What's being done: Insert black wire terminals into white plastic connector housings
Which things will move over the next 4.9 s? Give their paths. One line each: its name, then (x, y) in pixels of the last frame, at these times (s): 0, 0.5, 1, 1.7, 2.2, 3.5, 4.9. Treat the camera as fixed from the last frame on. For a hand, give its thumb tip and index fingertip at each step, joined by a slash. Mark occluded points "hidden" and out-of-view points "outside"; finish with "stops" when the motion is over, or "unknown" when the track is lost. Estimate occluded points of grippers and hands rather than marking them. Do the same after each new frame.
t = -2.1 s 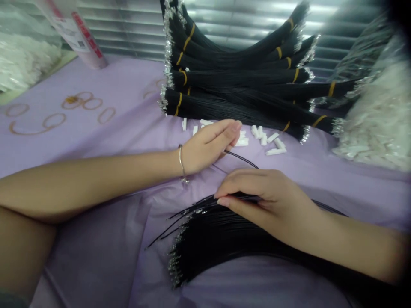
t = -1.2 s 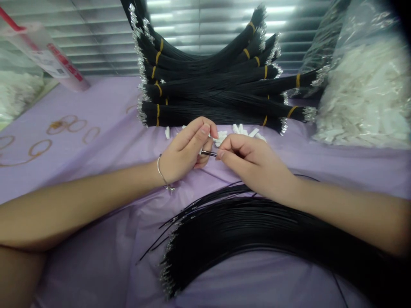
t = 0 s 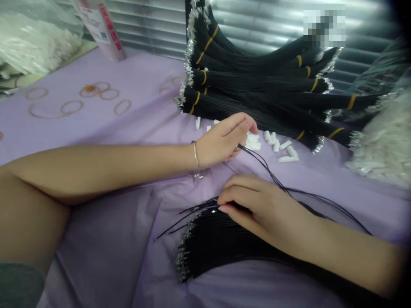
white plastic connector housing: hidden hidden hidden (240, 142) (240, 144) (237, 151) (238, 153)
small bunch of black wires with metal terminals: (283, 187) (285, 189) (302, 188) (299, 183) (297, 185) (292, 185) (289, 189)
left hand: (257, 115)/(255, 132) (258, 117)/(256, 134) (258, 117)/(257, 135) (254, 117)/(261, 131) (258, 118)/(263, 137) (264, 133)/(264, 142) (266, 132)/(272, 139)
right hand: (226, 207)/(222, 210) (226, 207)/(222, 209) (235, 188)/(233, 193) (265, 145)/(269, 162) (263, 144)/(265, 159) (257, 146)/(264, 164) (255, 148)/(250, 162)

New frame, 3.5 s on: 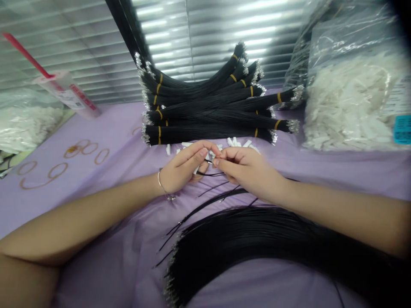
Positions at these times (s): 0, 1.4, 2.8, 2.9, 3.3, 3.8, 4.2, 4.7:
white plastic connector housing: (196, 169) (200, 169) hidden hidden hidden (203, 154) stops
small bunch of black wires with metal terminals: (247, 185) (246, 189) (241, 190) (242, 190) (241, 190) (251, 186) (255, 180) (258, 180)
left hand: (209, 149)/(218, 154) (211, 148)/(225, 148) (209, 151)/(217, 148) (209, 152)/(218, 149) (209, 153)/(217, 150) (211, 166)/(217, 150) (211, 160)/(210, 149) (210, 160)/(207, 157)
right hand: (212, 159)/(223, 172) (209, 162)/(211, 175) (208, 164)/(213, 175) (207, 164)/(214, 176) (207, 164)/(214, 176) (219, 154)/(218, 151) (202, 216)/(204, 218) (205, 218)/(206, 223)

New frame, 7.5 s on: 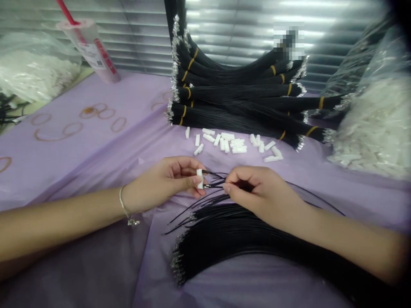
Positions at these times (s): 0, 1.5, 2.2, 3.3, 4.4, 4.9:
small bunch of black wires with metal terminals: (279, 182) (278, 184) (278, 185) (269, 187) (278, 187) (279, 187)
right hand: (226, 188)/(230, 198) (225, 190)/(227, 199) (219, 189)/(222, 199) (234, 181)/(234, 184) (229, 196)/(230, 200) (227, 191)/(227, 195)

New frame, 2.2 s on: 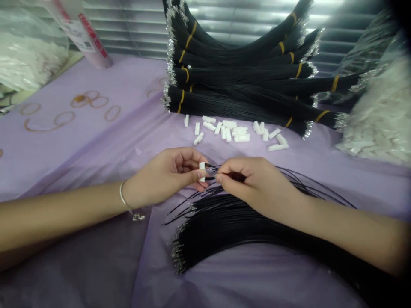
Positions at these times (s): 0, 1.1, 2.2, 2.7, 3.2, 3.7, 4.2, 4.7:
small bunch of black wires with metal terminals: (284, 174) (274, 176) (284, 175) (286, 175) (279, 172) (285, 173) (281, 174) (284, 176)
right hand: (220, 179)/(223, 189) (236, 170)/(236, 174) (230, 186)/(232, 190) (229, 181)/(229, 185) (215, 202)/(215, 205) (224, 180)/(222, 185) (227, 172)/(230, 181) (227, 172)/(231, 181)

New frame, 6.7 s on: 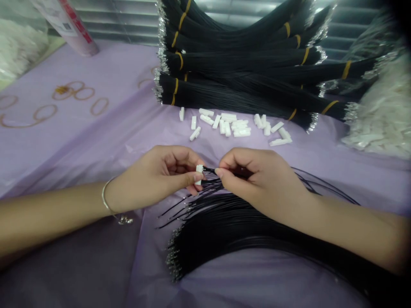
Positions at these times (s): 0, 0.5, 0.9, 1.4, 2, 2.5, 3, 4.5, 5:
white plastic connector housing: (199, 175) (200, 175) (199, 175) (200, 178) (203, 179) (203, 174) (201, 173) (210, 161) (293, 75)
small bunch of black wires with metal terminals: (290, 175) (290, 174) (291, 177) (295, 176) (300, 174) (301, 174) (303, 175) (301, 177) hidden
left hand: (209, 179)/(209, 174) (209, 180)/(207, 176) (209, 180)/(210, 176) (213, 183)/(207, 180) (206, 177)/(209, 179) (207, 173)/(212, 172) (208, 174)/(210, 173) (197, 170)/(211, 160) (196, 204)/(226, 207)
right hand: (221, 173)/(224, 183) (218, 172)/(221, 181) (218, 171)/(219, 182) (215, 171)/(217, 182) (217, 171)/(216, 180) (217, 168)/(217, 174) (220, 168)/(217, 172) (250, 178)/(249, 180) unknown

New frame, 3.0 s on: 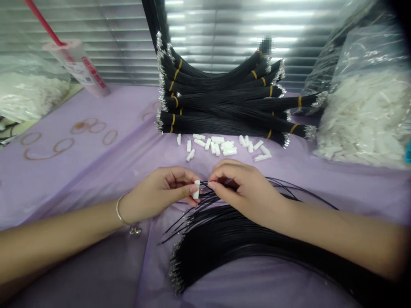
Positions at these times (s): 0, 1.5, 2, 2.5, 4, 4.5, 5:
white plastic connector housing: (196, 189) (203, 178) (246, 120) outside hidden hidden hidden
small bunch of black wires with metal terminals: (275, 185) (273, 187) (359, 135) hidden hidden hidden hidden
left hand: (202, 189)/(204, 188) (192, 187)/(204, 178) (194, 216)/(218, 217) (192, 198)/(206, 194) unknown
right hand: (212, 184)/(210, 187) (235, 190)/(236, 192) unknown

